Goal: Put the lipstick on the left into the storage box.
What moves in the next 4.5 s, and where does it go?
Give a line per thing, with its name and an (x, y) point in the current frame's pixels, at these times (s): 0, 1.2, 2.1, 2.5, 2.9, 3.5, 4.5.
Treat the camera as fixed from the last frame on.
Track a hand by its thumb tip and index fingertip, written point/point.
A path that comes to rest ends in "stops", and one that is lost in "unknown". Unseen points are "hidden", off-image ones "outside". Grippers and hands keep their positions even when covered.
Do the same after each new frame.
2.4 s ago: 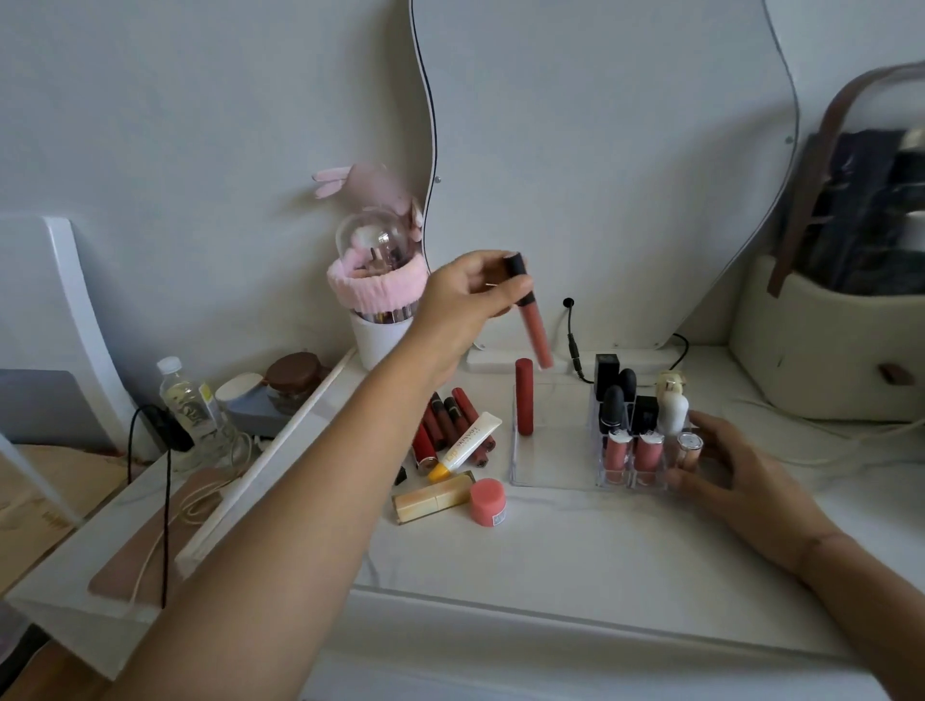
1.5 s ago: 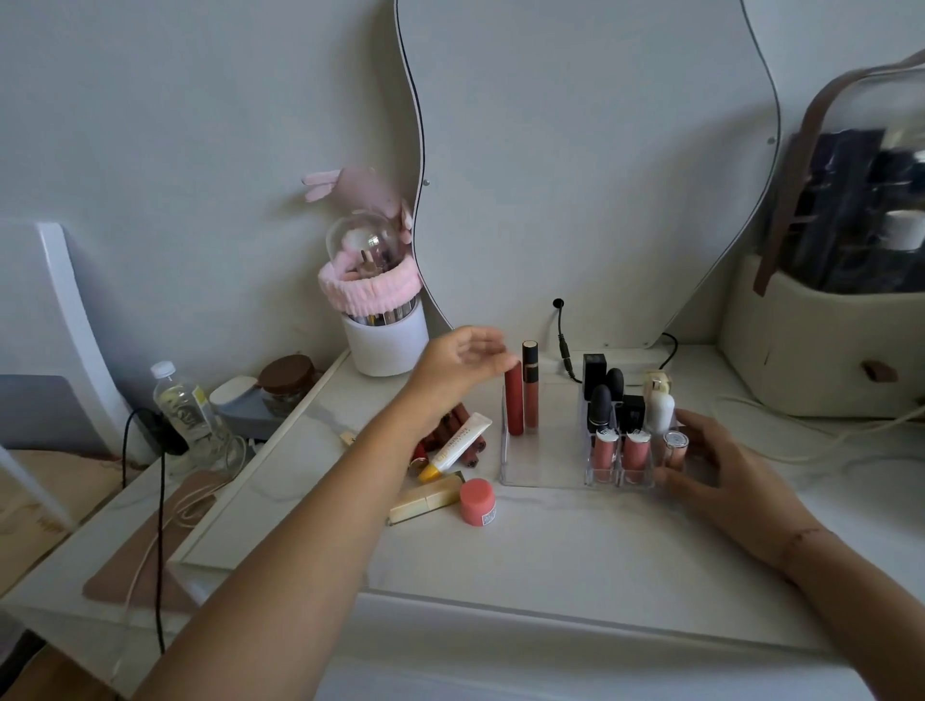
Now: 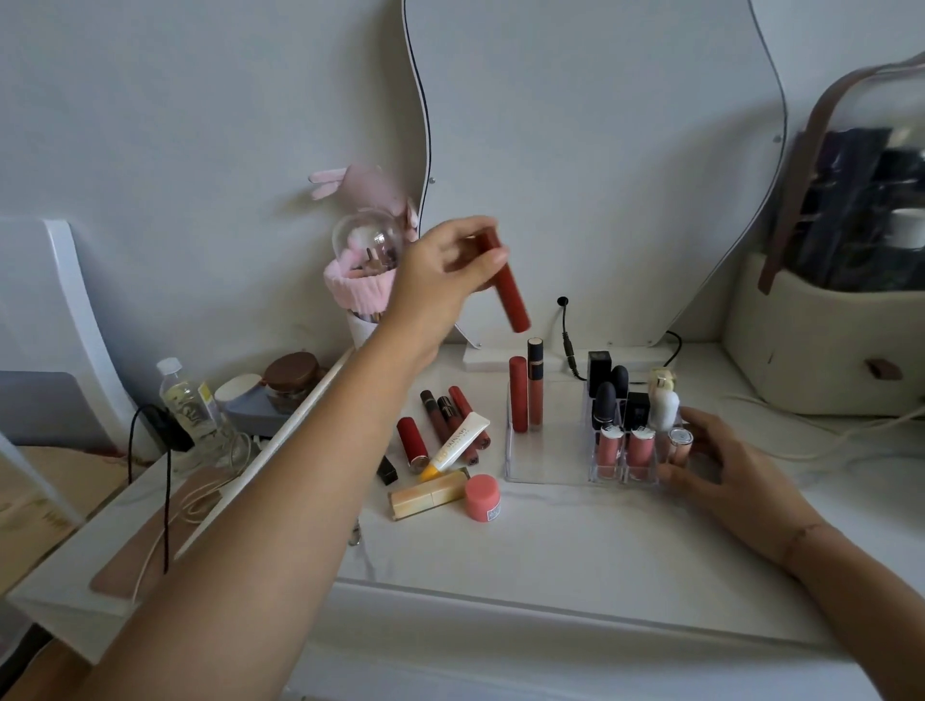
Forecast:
dark red lip gloss tube: (504, 282) (551, 395) stops
brownish lip gloss with black cap: (437, 419) (437, 419) (437, 419) (433, 410) (440, 334) (578, 359) (571, 384)
left hand: (499, 259)/(496, 227) (567, 379)/(559, 338) (450, 418)/(425, 388) (447, 413)/(429, 380) (439, 309)/(428, 287) (589, 340)/(579, 311) (587, 360)/(577, 324)

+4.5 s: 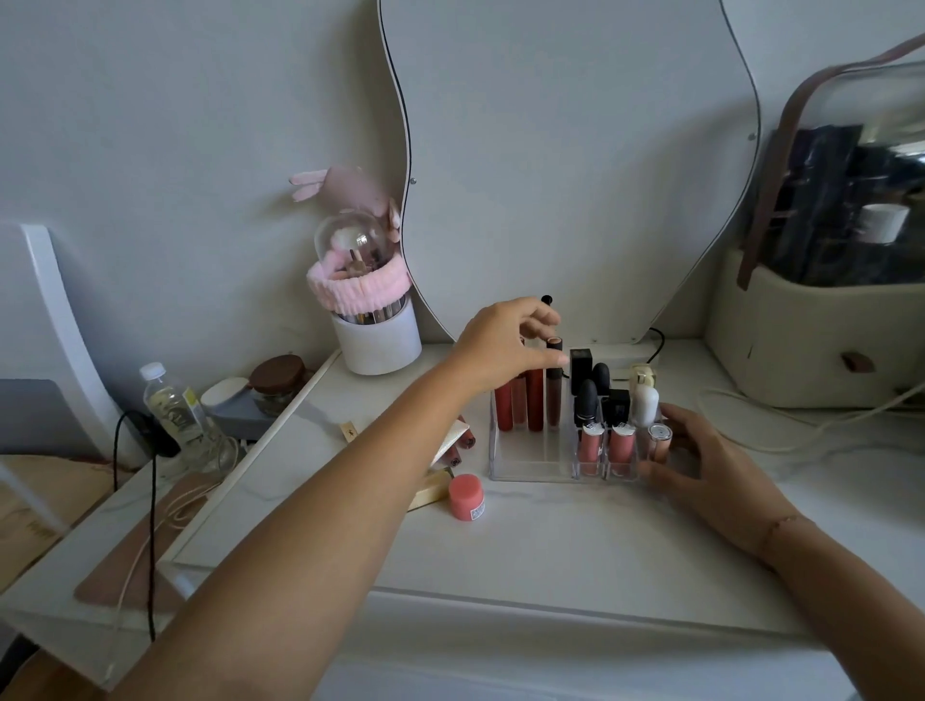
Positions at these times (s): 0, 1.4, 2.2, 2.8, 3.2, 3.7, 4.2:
coral lip gloss with black cap: hidden (426, 416) (428, 415) (463, 357) (502, 384) (500, 398) (499, 400)
left hand: (568, 358)/(558, 323) (448, 399)/(409, 379) (454, 422)/(410, 386) (466, 337)/(455, 300) (519, 363)/(505, 330) (518, 376)/(501, 338) (470, 417)/(433, 361)

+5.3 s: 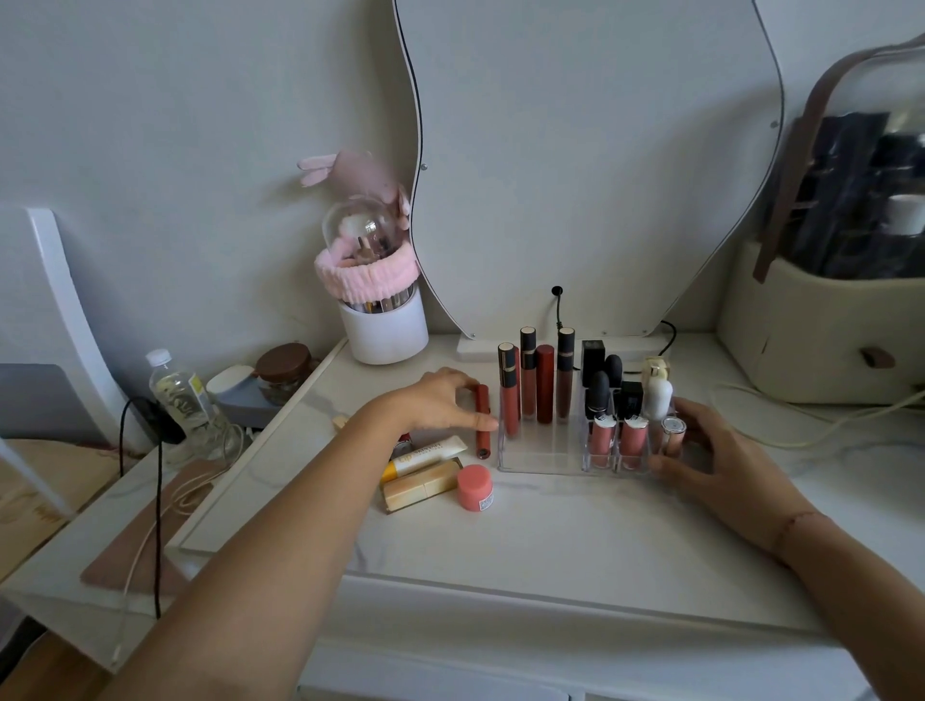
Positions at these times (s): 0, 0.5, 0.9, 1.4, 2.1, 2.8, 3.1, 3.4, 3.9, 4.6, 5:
bright red lip gloss tube: (483, 421) (476, 416) (463, 399) (506, 291) (527, 375) (523, 384) stops
slim black and gold lipstick: (368, 447) (368, 447) (368, 447) (368, 447) (368, 447) (368, 447) (358, 443) (360, 441) (376, 372) (548, 397) (539, 394)
left hand: (499, 422)/(480, 382) (495, 420)/(482, 378) (474, 386)/(465, 360) (501, 264)/(494, 224) (539, 344)/(538, 324) (404, 364)/(397, 348) (392, 447)/(350, 440) (390, 447)/(349, 400) (381, 338)/(373, 310) (563, 366)/(549, 355) (552, 360)/(547, 345)

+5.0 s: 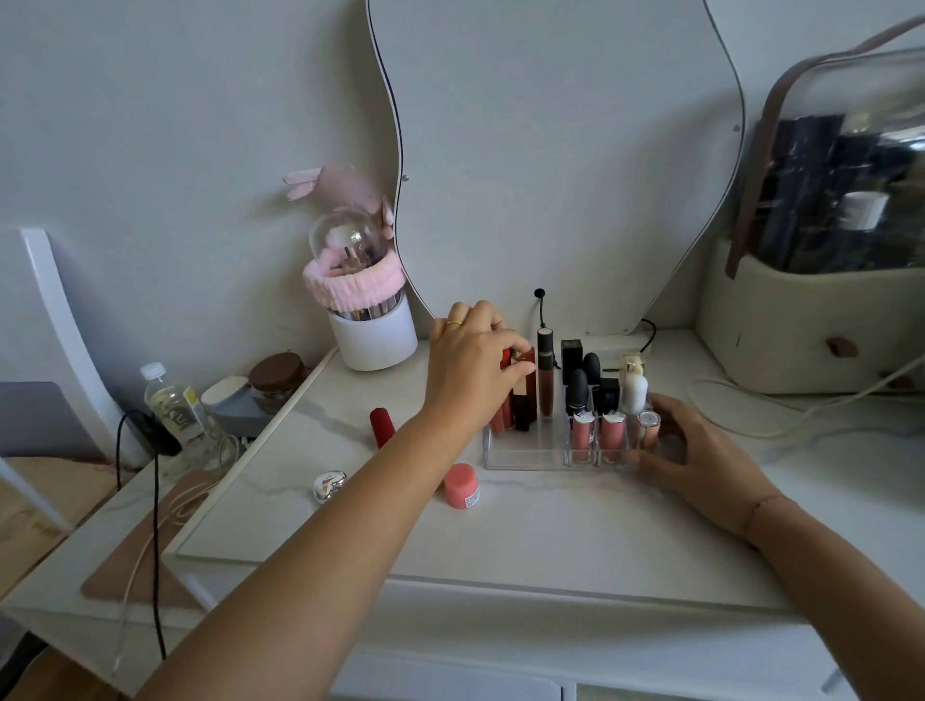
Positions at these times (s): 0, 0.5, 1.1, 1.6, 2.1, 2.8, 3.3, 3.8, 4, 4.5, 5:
short red lipstick with silver end: (383, 428) (383, 428) (382, 437) (395, 392) (492, 412) (499, 423) stops
gold rectangular lipstick: (404, 487) (404, 487) (404, 487) (404, 487) (404, 487) (412, 482) (418, 479) (474, 403) (527, 397) (530, 404) (523, 414)
left hand: (532, 360)/(527, 345) (404, 370)/(378, 353) (402, 428)/(378, 408) (403, 377)/(389, 358) (508, 408)/(487, 370) (484, 426)/(455, 396) (437, 489)/(434, 468) (489, 406)/(478, 385) (535, 399)/(520, 374) (538, 403)/(522, 378) (526, 402)/(506, 375)

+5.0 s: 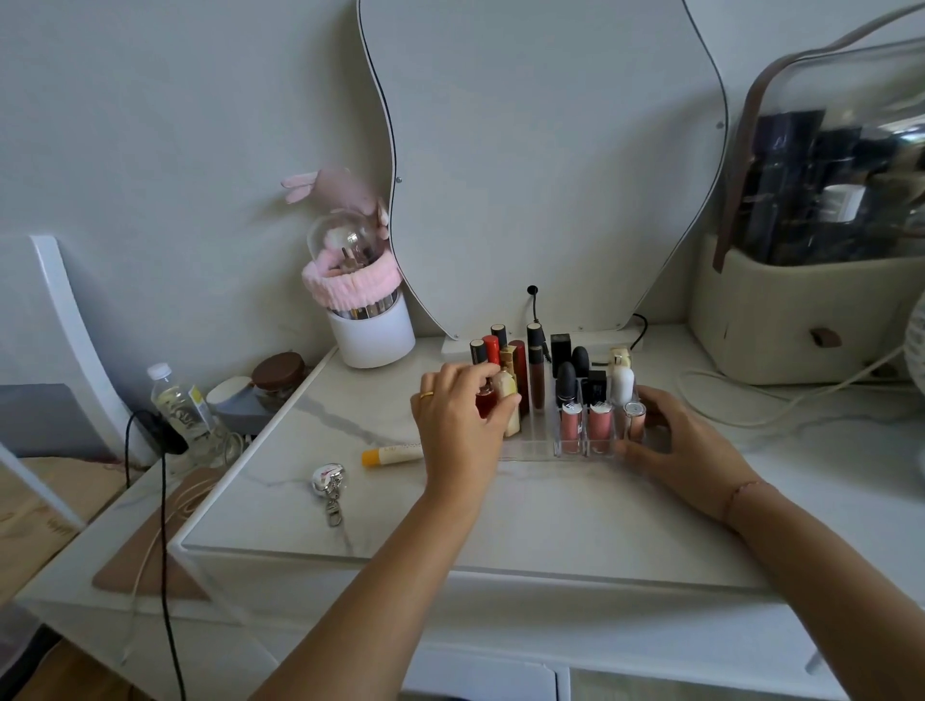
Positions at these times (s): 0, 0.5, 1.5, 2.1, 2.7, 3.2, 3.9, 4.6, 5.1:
white tube with yellow cap: (396, 455) (414, 453) (532, 361) (535, 382) stops
small pink lip balm jar: (452, 478) (452, 478) (452, 478) (452, 478) (452, 478) (490, 423) (535, 427) (537, 434) (537, 434)
left hand: (516, 395)/(496, 369) (433, 462)/(432, 435) (540, 327)/(542, 325) (545, 342)/(539, 340) (479, 440)/(468, 420) (511, 439)/(498, 405) (545, 431)/(536, 397) (416, 450)/(405, 432) (350, 479)/(338, 467)

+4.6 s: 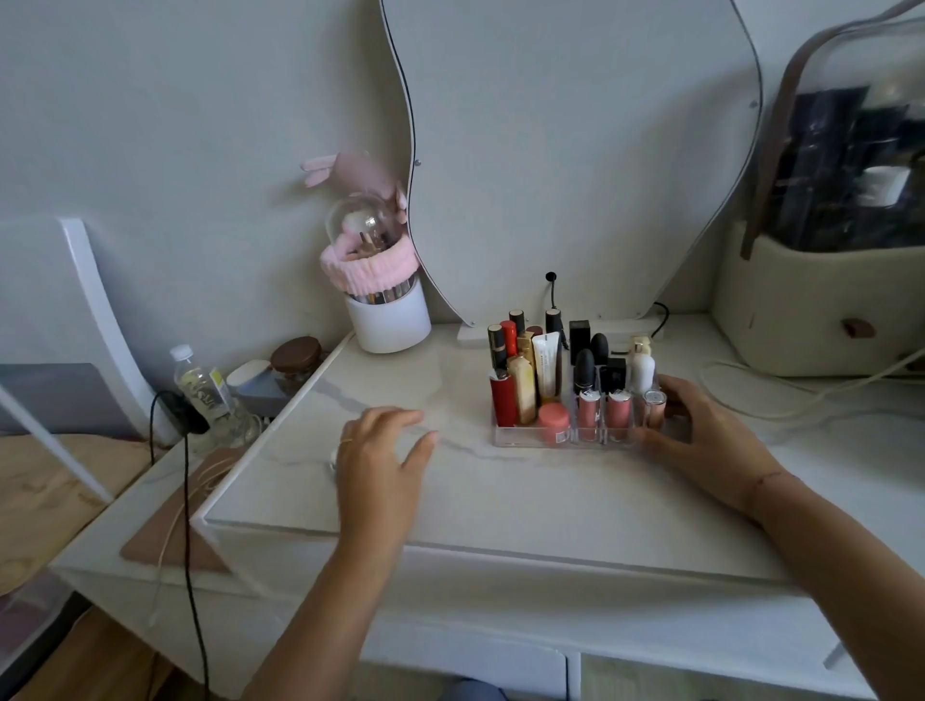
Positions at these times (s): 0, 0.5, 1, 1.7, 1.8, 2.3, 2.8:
silver keychain charm: (335, 463) (346, 460) (488, 393) (523, 388) (521, 383) (524, 398) (526, 410)
left hand: (432, 434)/(421, 415) (366, 461)/(354, 449) (494, 405)/(489, 377) (528, 402)/(520, 373) (525, 396)/(517, 369) (526, 410)/(518, 376) (524, 424)/(520, 380)

